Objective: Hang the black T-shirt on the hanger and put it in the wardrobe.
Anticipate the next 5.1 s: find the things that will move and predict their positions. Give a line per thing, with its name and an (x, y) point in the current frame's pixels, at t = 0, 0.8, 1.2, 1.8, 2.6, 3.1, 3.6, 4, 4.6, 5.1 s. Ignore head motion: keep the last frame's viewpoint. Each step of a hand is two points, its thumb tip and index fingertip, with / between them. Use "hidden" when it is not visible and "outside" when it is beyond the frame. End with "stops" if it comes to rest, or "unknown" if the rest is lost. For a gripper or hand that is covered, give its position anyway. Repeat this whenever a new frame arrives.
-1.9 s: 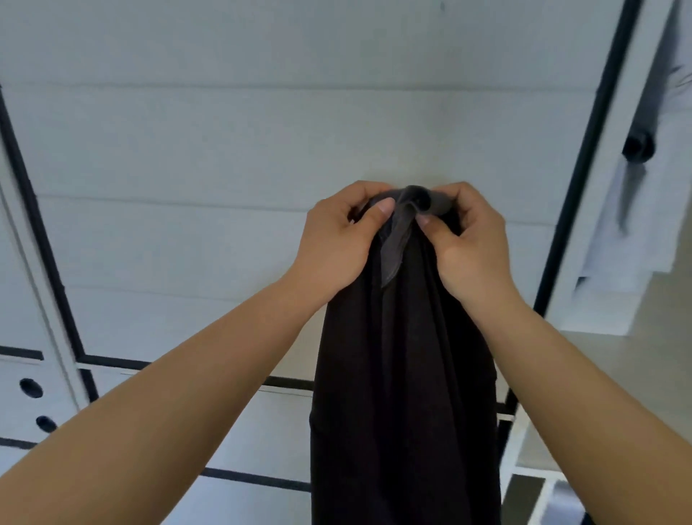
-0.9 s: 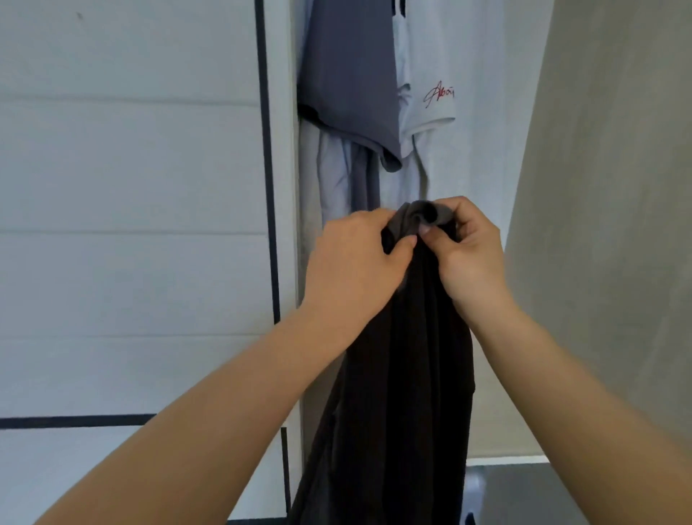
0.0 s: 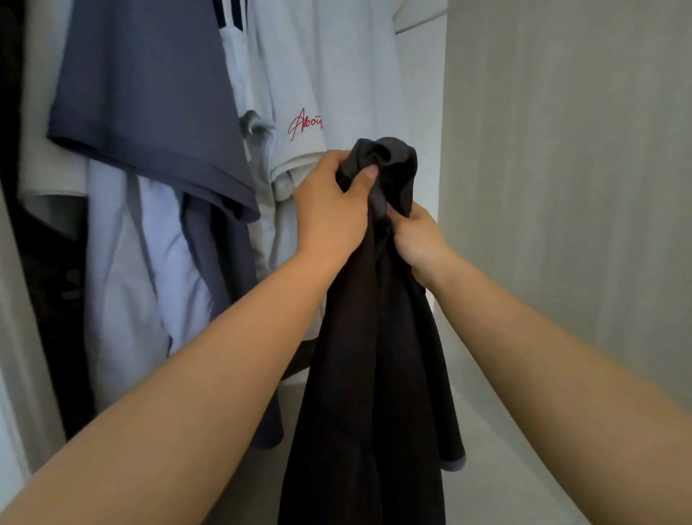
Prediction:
black T-shirt with gray collar: (373, 357) (402, 327) (405, 344) (392, 261) (412, 159) (408, 135) (402, 117) (398, 117) (382, 127) (382, 142)
left hand: (366, 162)/(365, 163) (376, 204)/(378, 214) (364, 220)/(372, 230) (395, 152)/(399, 165) (433, 20)/(429, 31) (426, 11)/(424, 19) (425, 0)/(422, 8) outside/(415, 7) (404, 8)/(402, 17) (400, 14)/(397, 22)
right hand: (378, 197)/(364, 196) (420, 213)/(414, 230) (448, 255)/(443, 262) (415, 192)/(413, 198) (475, 30)/(464, 32) outside outside outside outside outside

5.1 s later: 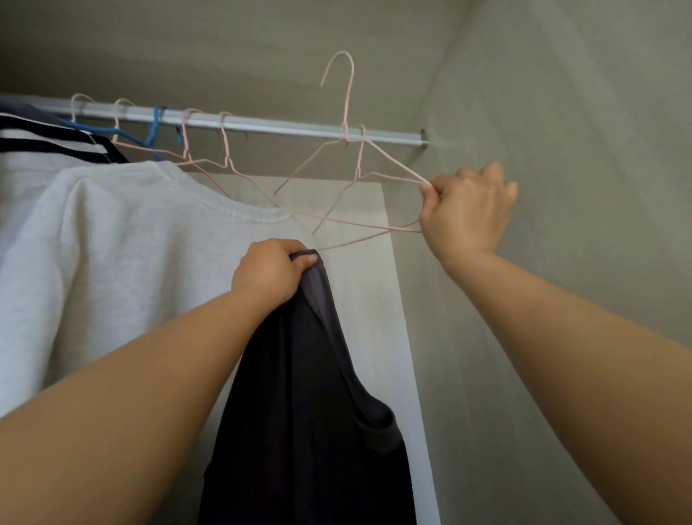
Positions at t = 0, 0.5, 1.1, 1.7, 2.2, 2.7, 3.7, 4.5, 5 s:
black T-shirt with gray collar: (303, 411) (295, 496) outside outside outside outside outside outside outside
pink wire hanger: (351, 176) (376, 245) (353, 364) (346, 468) outside outside outside outside outside
left hand: (311, 250)/(311, 256) (302, 299)/(304, 310) (238, 366)/(247, 364) (206, 462)/(208, 454) outside outside outside outside outside
right hand: (432, 176)/(437, 185) (471, 327)/(461, 329) (468, 468)/(456, 452) outside outside outside outside outside outside

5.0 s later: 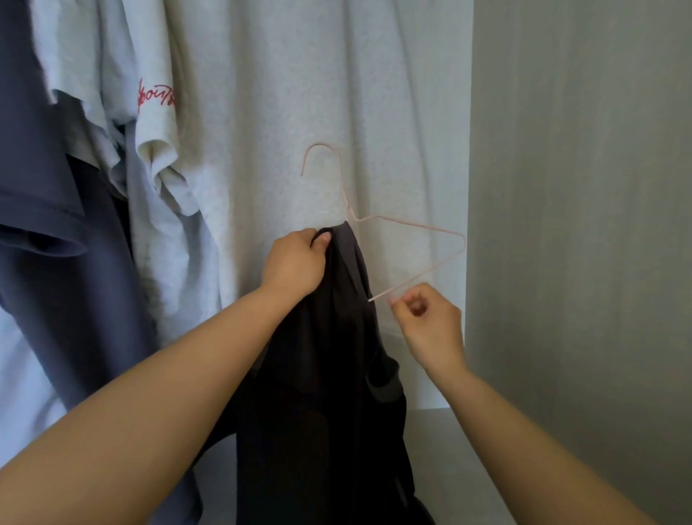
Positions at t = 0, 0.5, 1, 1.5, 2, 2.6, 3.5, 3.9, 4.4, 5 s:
black T-shirt with gray collar: (319, 401) (312, 404) (323, 402) (346, 405) (360, 412) (382, 409) (410, 343) (391, 334) (363, 351) (363, 339)
pink wire hanger: (362, 254) (347, 255) (334, 263) (332, 284) (364, 300) (393, 270) (436, 199) (404, 203) (365, 222) (348, 196)
left hand: (321, 228)/(317, 256) (305, 231)/(297, 260) (285, 239)/(277, 267) (295, 265)/(296, 274) (336, 284)/(333, 299) (328, 238)/(337, 254) (297, 202)/(310, 213) (288, 183)/(308, 193) (300, 203)/(303, 223) (278, 184)/(284, 200)
right hand: (390, 297)/(400, 307) (393, 382)/(396, 393) (425, 332)/(423, 332) (456, 306)/(449, 309) (439, 261)/(440, 270) (398, 230)/(396, 250) (459, 156)/(460, 182) (410, 156)/(422, 180) (397, 194)/(388, 206) (464, 190)/(454, 205)

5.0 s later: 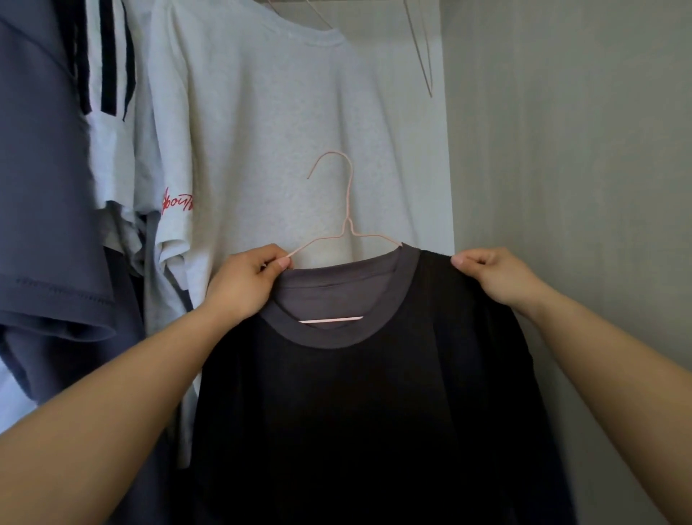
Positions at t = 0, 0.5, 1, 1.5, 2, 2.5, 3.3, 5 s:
black T-shirt with gray collar: (368, 406) (396, 418) (417, 406) (403, 398) (433, 380) (511, 353) (383, 274) (351, 178)
pink wire hanger: (348, 265) (394, 270) (424, 256) (408, 257) (401, 237) (448, 197) (360, 88) outside
left hand: (283, 256)/(289, 270) (332, 261)/(340, 269) (277, 278)/(289, 281) (333, 257)/(327, 279) (337, 246)/(344, 249) (381, 241)/(369, 235) (382, 221)/(370, 183) (336, 135)/(326, 74)
right hand: (452, 258)/(445, 271) (431, 248)/(429, 266) (464, 234)/(458, 249) (442, 229)/(437, 245) (494, 233)/(495, 258) (513, 170)/(528, 194) (365, 84)/(367, 99) outside/(371, 1)

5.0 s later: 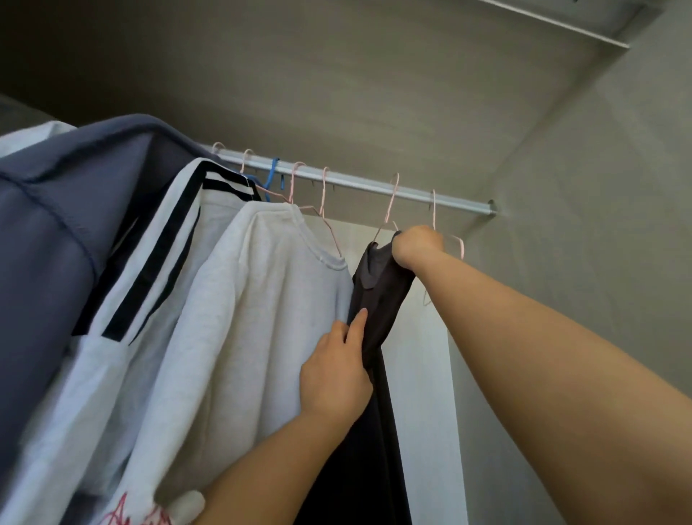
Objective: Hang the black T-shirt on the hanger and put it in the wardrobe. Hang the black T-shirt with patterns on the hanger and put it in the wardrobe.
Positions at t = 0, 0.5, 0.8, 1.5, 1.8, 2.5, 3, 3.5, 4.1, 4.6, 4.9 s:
black T-shirt with gray collar: (368, 417) (382, 429) (371, 488) outside outside hidden hidden hidden hidden hidden hidden
left hand: (355, 358)/(357, 298) (347, 365)/(350, 277) (373, 510)/(353, 451) unknown
right hand: (404, 241)/(403, 245) (350, 232)/(345, 254) (357, 440)/(347, 419) unknown

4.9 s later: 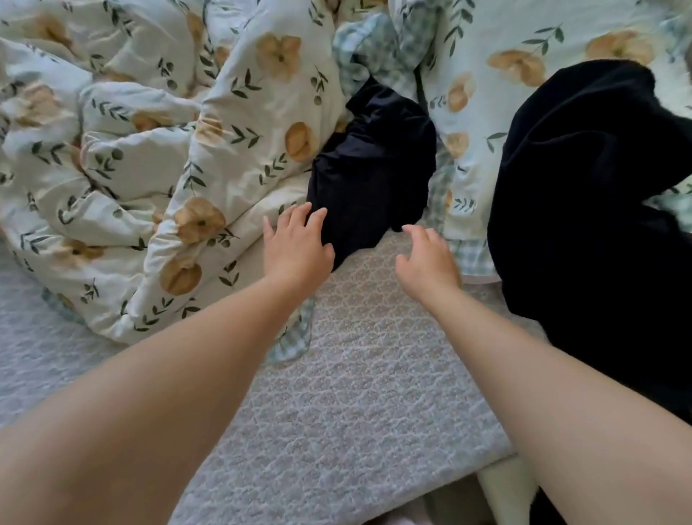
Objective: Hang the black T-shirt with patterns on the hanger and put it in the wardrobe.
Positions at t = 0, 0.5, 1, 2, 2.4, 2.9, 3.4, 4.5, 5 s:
crumpled black T-shirt: (373, 171) (363, 177) (370, 233) (450, 322) (496, 335) (529, 362) (506, 385) (489, 379) (453, 370)
left hand: (326, 238)/(319, 200) (340, 176)/(311, 165) (357, 281)/(350, 278) (323, 258)/(339, 291) (446, 307)/(348, 209) (569, 351)/(616, 376) outside (543, 249)/(615, 285) (586, 256)/(535, 285)
right hand: (406, 250)/(407, 221) (381, 178)/(379, 154) (387, 273)/(383, 274) outside outside outside (653, 336)/(662, 368) outside outside

